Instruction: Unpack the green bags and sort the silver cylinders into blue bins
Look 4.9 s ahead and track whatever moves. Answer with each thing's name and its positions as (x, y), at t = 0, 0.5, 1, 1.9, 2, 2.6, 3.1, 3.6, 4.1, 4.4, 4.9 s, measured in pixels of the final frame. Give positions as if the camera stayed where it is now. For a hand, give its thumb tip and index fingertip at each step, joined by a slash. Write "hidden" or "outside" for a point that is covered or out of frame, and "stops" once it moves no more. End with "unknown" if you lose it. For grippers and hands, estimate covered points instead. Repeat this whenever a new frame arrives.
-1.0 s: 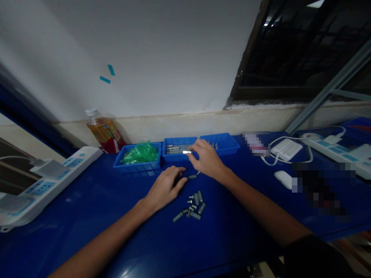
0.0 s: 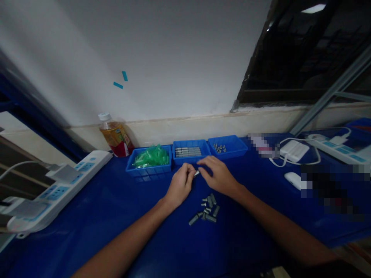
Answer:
silver cylinder: (197, 173) (196, 172) (197, 148) hidden hidden hidden hidden hidden hidden hidden hidden
silver cylinder: (210, 202) (210, 202) (210, 202) (210, 202) (210, 202) (210, 202) (210, 202) (206, 191) stops
small silver screw: (209, 175) (209, 175) (209, 175) (199, 172) (198, 171) (199, 170) (213, 150) hidden hidden hidden hidden
small silver screw: hidden hidden hidden hidden hidden hidden (205, 200) (202, 191) (201, 183) stops
left hand: (194, 171)/(194, 174) (198, 174)/(198, 170) (202, 179)/(202, 167) (202, 177)/(200, 177) (199, 172)/(196, 174) (200, 174)/(201, 169) (207, 183)/(206, 171) (205, 185)/(209, 184) (199, 182)/(201, 183) (200, 184)/(199, 184) (201, 179)/(197, 178)
right hand: (200, 167)/(197, 165) (201, 173)/(199, 174) (198, 150)/(196, 149) (205, 173)/(201, 171) (203, 174)/(199, 171) (202, 172)/(201, 174) (216, 153)/(215, 155) (215, 158)/(214, 157) (203, 179)/(203, 181) (203, 177)/(202, 177) (200, 180)/(199, 184)

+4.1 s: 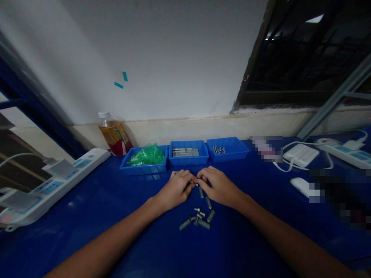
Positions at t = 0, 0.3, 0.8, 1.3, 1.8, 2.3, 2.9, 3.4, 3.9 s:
silver cylinder: (201, 192) (201, 192) (201, 192) (201, 192) (201, 192) (201, 192) (197, 182) (194, 175) (197, 149)
small silver screw: (197, 185) (198, 185) (198, 183) (197, 181) (194, 174) (223, 151) hidden hidden hidden
left hand: (195, 184)/(197, 184) (195, 186)/(194, 186) (196, 179)/(192, 178) (197, 188)/(198, 182) (192, 173)/(195, 176) (204, 201)/(207, 185) (195, 176)/(187, 176) (194, 176)/(194, 177) (199, 193)/(212, 184)
right hand: (198, 179)/(199, 182) (199, 178)/(198, 177) (196, 181)/(194, 185) (200, 180)/(206, 189) (197, 178)/(196, 175) (223, 152)/(223, 153) (196, 184)/(192, 181) (198, 175)/(196, 177) (196, 150)/(196, 149)

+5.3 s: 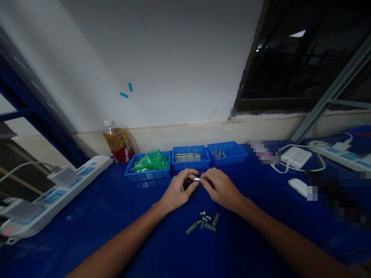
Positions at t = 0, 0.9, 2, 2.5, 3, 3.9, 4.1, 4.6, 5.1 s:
silver cylinder: (210, 227) (210, 227) (201, 204) stops
small silver screw: hidden hidden hidden (190, 195) (190, 182) (188, 182) (189, 181) (193, 177) hidden
left hand: (198, 181)/(198, 175) (189, 171)/(191, 176) (195, 198)/(196, 195) (192, 204)/(193, 195) (188, 185)/(193, 184) (185, 183)/(193, 184) (187, 182)/(193, 183) (194, 171)/(191, 175) (200, 192)/(204, 186)
right hand: (201, 180)/(201, 183) (193, 162)/(191, 159) (196, 149)/(198, 150) (199, 152)/(197, 154) (202, 153)/(200, 153) (200, 156)/(194, 155) (202, 154)/(195, 152) (196, 178)/(195, 177) (215, 161)/(215, 168)

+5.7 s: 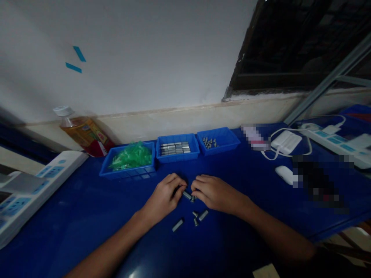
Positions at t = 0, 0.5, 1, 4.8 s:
small silver screw: (192, 198) (197, 191) (210, 149) hidden
left hand: (185, 187)/(188, 190) (182, 181)/(184, 178) (188, 189)/(184, 189) (188, 196)/(192, 196)
right hand: (193, 194)/(195, 195) (200, 194)/(197, 193) (210, 155)/(210, 156) unknown

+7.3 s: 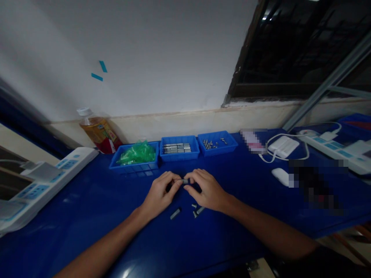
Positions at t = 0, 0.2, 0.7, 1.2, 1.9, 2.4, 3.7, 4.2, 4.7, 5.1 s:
silver cylinder: (185, 181) (185, 180) (192, 143) hidden hidden hidden hidden hidden hidden hidden
silver cylinder: (175, 213) (175, 213) (175, 195) (173, 190) (182, 170) (192, 145) hidden hidden hidden hidden
small silver screw: (194, 206) (194, 206) (194, 206) (194, 206) (194, 206) (194, 206) (185, 182) (185, 187) (185, 181) (186, 181)
left hand: (181, 182)/(182, 185) (184, 182)/(182, 191) (177, 198)/(180, 197) (172, 191)/(174, 192) (181, 169)/(179, 172) (191, 177)/(191, 179) (183, 181)/(183, 184) (184, 181)/(183, 191) (183, 183)/(184, 184) (183, 181)/(185, 184)
right hand: (186, 187)/(185, 182) (188, 182)/(188, 183) (193, 144)/(195, 142) (192, 144)/(192, 143) (183, 173)/(184, 172) (192, 145)/(191, 146) (189, 162)/(189, 160) (186, 189)/(186, 186) (186, 182)/(189, 188) (188, 182)/(187, 181)

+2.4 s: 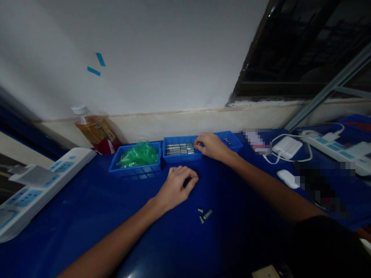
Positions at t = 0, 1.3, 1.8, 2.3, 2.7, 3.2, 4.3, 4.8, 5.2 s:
silver cylinder: (207, 215) (207, 215) (207, 215) (207, 215) (207, 215) (206, 203) hidden (203, 200) (192, 186)
small silver screw: (201, 210) (190, 185) (190, 190) (190, 184) (192, 184) hidden hidden hidden hidden
small silver screw: (201, 219) (201, 219) (201, 219) (201, 219) (201, 219) hidden (190, 184) hidden hidden
left hand: (196, 180)/(196, 182) (188, 184)/(189, 187) (189, 185)/(188, 195) (189, 187)/(190, 187) (188, 185)/(190, 187) (196, 208)/(207, 209) (188, 180)/(187, 177) (204, 204)/(204, 200) (190, 183)/(188, 192)
right hand: (196, 146)/(195, 147) (195, 165)/(195, 163) (192, 193)/(192, 190) (192, 186)/(196, 193) (194, 186)/(193, 184) (215, 155)/(215, 150) (191, 188)/(190, 187) (222, 145)/(226, 144) (194, 194)/(190, 188)

